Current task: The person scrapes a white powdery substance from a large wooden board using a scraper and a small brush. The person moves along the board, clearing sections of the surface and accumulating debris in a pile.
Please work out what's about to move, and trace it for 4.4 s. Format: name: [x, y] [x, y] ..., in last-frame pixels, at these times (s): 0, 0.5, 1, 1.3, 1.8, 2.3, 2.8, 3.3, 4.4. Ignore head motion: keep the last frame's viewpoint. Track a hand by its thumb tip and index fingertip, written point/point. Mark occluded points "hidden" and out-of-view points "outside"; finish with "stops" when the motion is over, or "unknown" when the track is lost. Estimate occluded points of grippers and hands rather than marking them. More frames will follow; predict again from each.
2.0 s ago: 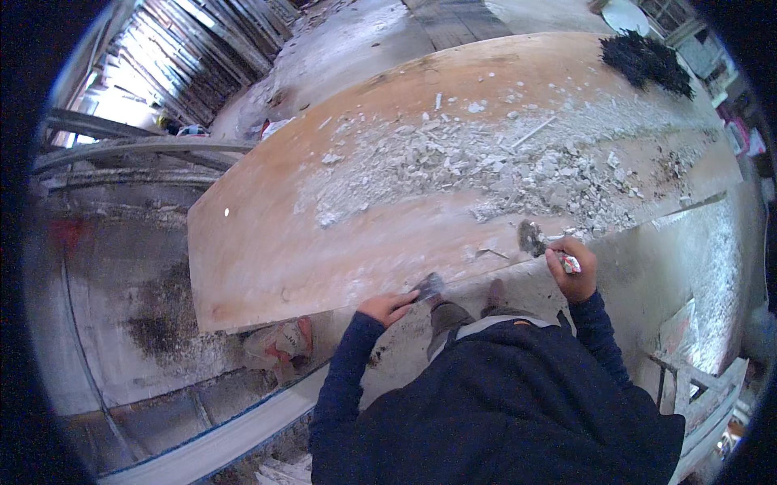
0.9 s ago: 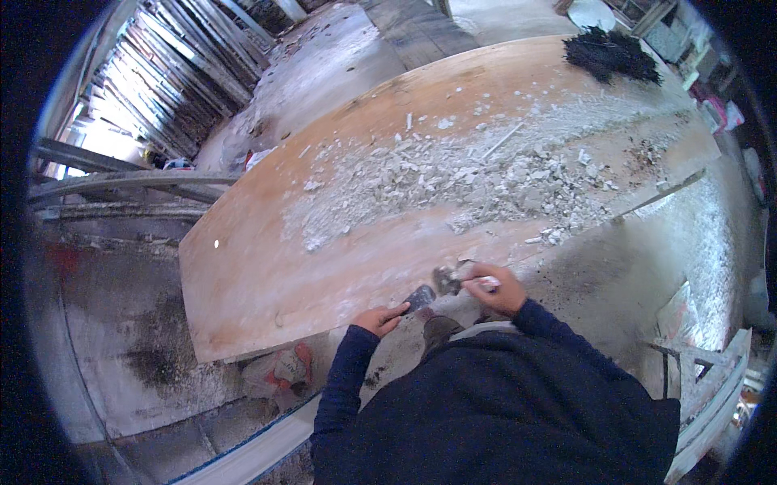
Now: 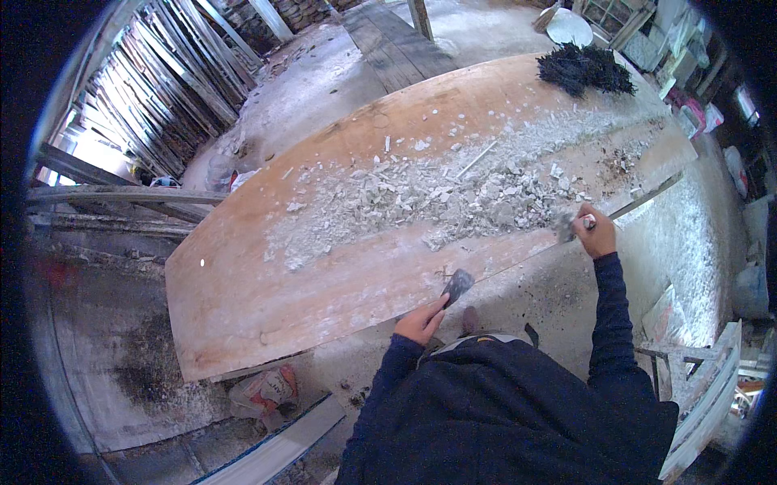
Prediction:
metal scraper: [453, 292] [391, 292] [423, 248] [431, 250] [441, 252] [486, 280] [421, 282] [440, 271] [393, 275]
small brush: [574, 226] [539, 256] [490, 268] [501, 274] [506, 277] [540, 257] [530, 258] [528, 264] [469, 226]
left hand: [441, 314]/[445, 295] [388, 313]/[385, 297] [440, 272]/[426, 272] [438, 275]/[429, 270] [451, 282]/[443, 277] [490, 307]/[480, 297] [417, 298]/[414, 284] [438, 287]/[436, 271] [396, 301]/[384, 283]
right hand: [576, 220]/[581, 220] [546, 256]/[550, 256] [479, 266]/[479, 261] [490, 272]/[489, 266] [495, 276]/[494, 270] [528, 250]/[527, 248] [517, 252]/[521, 250] [523, 254]/[525, 251] [469, 206]/[472, 211]

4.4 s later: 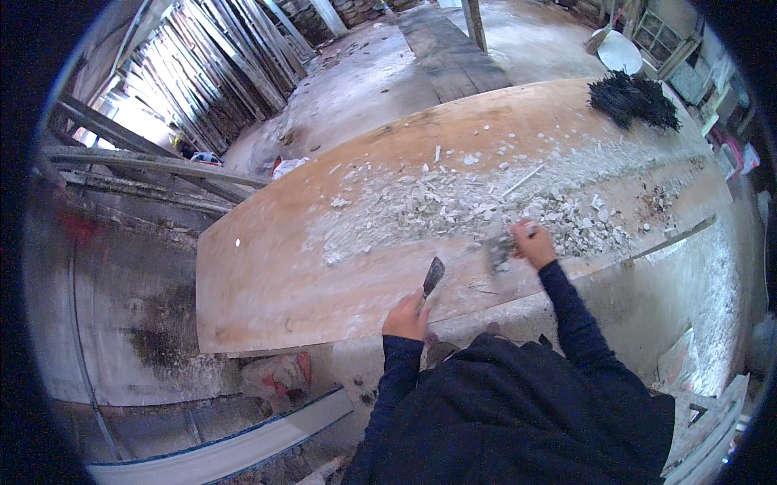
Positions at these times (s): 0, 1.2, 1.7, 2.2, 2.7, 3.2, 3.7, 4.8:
metal scraper: [430, 283] [378, 299] [385, 293] [394, 288] [392, 302] [402, 294] [444, 289] [550, 282]
small brush: [509, 245] [506, 247] [529, 263] [457, 293] [540, 267] [636, 247] [610, 266] [636, 338]
left hand: [428, 308]/[419, 289] [387, 326]/[371, 309] [391, 320]/[376, 302] [399, 316]/[386, 299] [396, 329]/[383, 313] [406, 322]/[393, 303] [438, 318]/[435, 297] [536, 293]/[542, 285]
right hand: [512, 226]/[514, 230] [510, 243]/[516, 246] [534, 252]/[538, 253] [459, 290]/[468, 288] [545, 265]/[553, 265] [626, 243]/[633, 243] [612, 263]/[617, 262] [640, 340]/[641, 345]

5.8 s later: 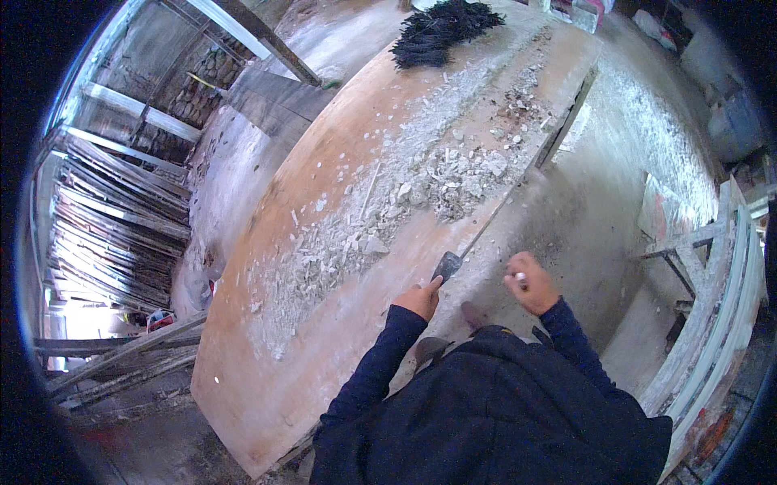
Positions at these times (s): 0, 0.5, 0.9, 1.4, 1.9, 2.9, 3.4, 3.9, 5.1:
metal scraper: [444, 270] [456, 260] [454, 262] [457, 254] [445, 269] [430, 268] [408, 297] [422, 290] [338, 397]
small brush: [521, 279] [455, 291] [454, 294] [456, 285] [448, 299] [465, 273] [492, 281] [434, 331] [359, 342]
left hand: [436, 290]/[439, 279] [450, 289]/[452, 272] [450, 289]/[450, 272] [452, 281]/[454, 267] [444, 295]/[442, 279] [429, 287]/[430, 272] [396, 314]/[403, 304] [416, 313]/[419, 296] [351, 412]/[334, 408]
right hand: [512, 280]/[509, 269] [460, 294]/[454, 266] [453, 291]/[452, 271] [456, 280]/[454, 264] [446, 289]/[444, 279] [469, 275]/[455, 261] [491, 287]/[478, 274] [435, 332]/[416, 309] [360, 334]/[365, 333]

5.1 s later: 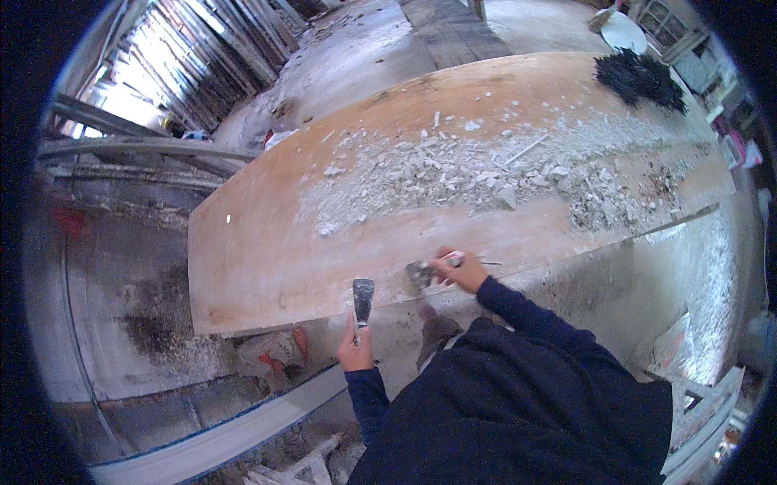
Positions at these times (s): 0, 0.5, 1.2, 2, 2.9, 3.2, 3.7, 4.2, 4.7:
metal scraper: [362, 307] [358, 300] [371, 300] [322, 325] [327, 262] [346, 256] [347, 243] [335, 235] [333, 233]
small brush: [431, 268] [594, 224] [649, 226] [533, 215] [505, 203] [345, 273] [334, 264] [326, 250] [337, 243]
left hand: [365, 330]/[349, 316] [363, 325]/[350, 311] [374, 323]/[356, 304] [336, 345]/[309, 338] [325, 284]/[324, 266] [346, 281]/[347, 267] [354, 278]/[355, 274] [342, 258]/[345, 256] [335, 258]/[340, 248]
right hand: [440, 262]/[442, 263] [597, 215]/[598, 220] [640, 218]/[642, 223] [534, 207]/[539, 207] [492, 202]/[498, 199] [354, 275]/[344, 259] [338, 267]/[336, 258] [331, 251]/[329, 243] [331, 243]/[329, 234]

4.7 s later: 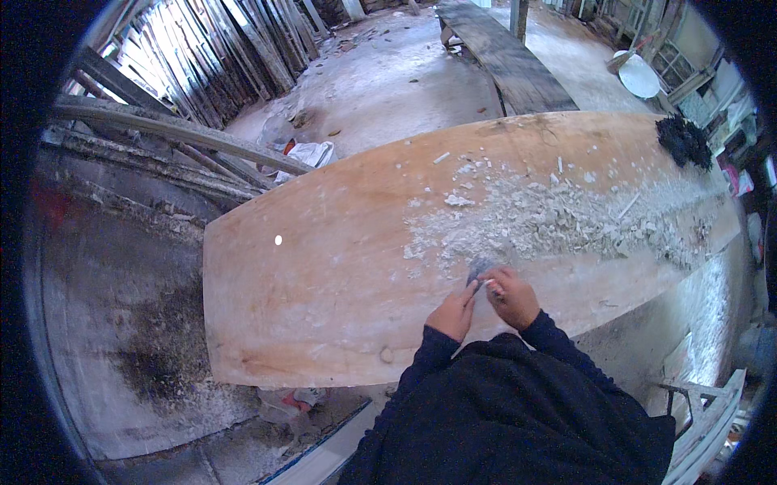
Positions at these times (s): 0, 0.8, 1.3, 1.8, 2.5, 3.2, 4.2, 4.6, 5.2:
metal scraper: [476, 276] [445, 268] [457, 261] [460, 243] [441, 248] [447, 254] [436, 238] [432, 234] [426, 271]
small brush: [497, 290] [443, 292] [459, 284] [465, 261] [441, 266] [447, 280] [438, 261] [437, 258] [434, 303]
left hand: [469, 304]/[468, 292] [453, 302]/[448, 294] [460, 284]/[455, 280] [467, 263]/[463, 261] [446, 272]/[443, 270] [453, 272]/[450, 271] [440, 261]/[438, 256] [438, 256]/[435, 255] [434, 299]/[427, 280]
right hand: [487, 290]/[486, 279] [452, 299]/[442, 282] [461, 289]/[454, 277] [460, 264]/[458, 250] [444, 274]/[441, 259] [451, 278]/[446, 264] [441, 266]/[431, 249] [436, 260]/[428, 244] [438, 306]/[425, 285]

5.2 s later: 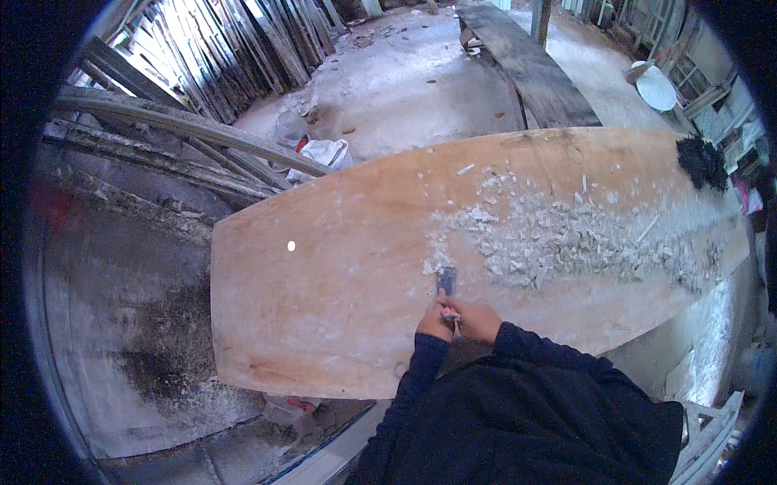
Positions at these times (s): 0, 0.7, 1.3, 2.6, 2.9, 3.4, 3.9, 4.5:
metal scraper: [444, 285] [444, 317] [434, 278] [449, 262] [462, 315] [466, 300] stops
small brush: [452, 319] [452, 352] [442, 308] [455, 294] [466, 350] [465, 331] stops
left hand: [451, 313]/[444, 293] [446, 345]/[440, 324] [435, 306]/[436, 291] [452, 289]/[448, 277] [463, 347]/[460, 337] [465, 327]/[462, 322] [467, 328]/[463, 326] [466, 330]/[464, 329]
right hand: [456, 322]/[444, 300] [456, 348]/[439, 332] [449, 309]/[431, 294] [461, 300]/[448, 280] [475, 344]/[458, 331] [470, 328]/[462, 318] stops

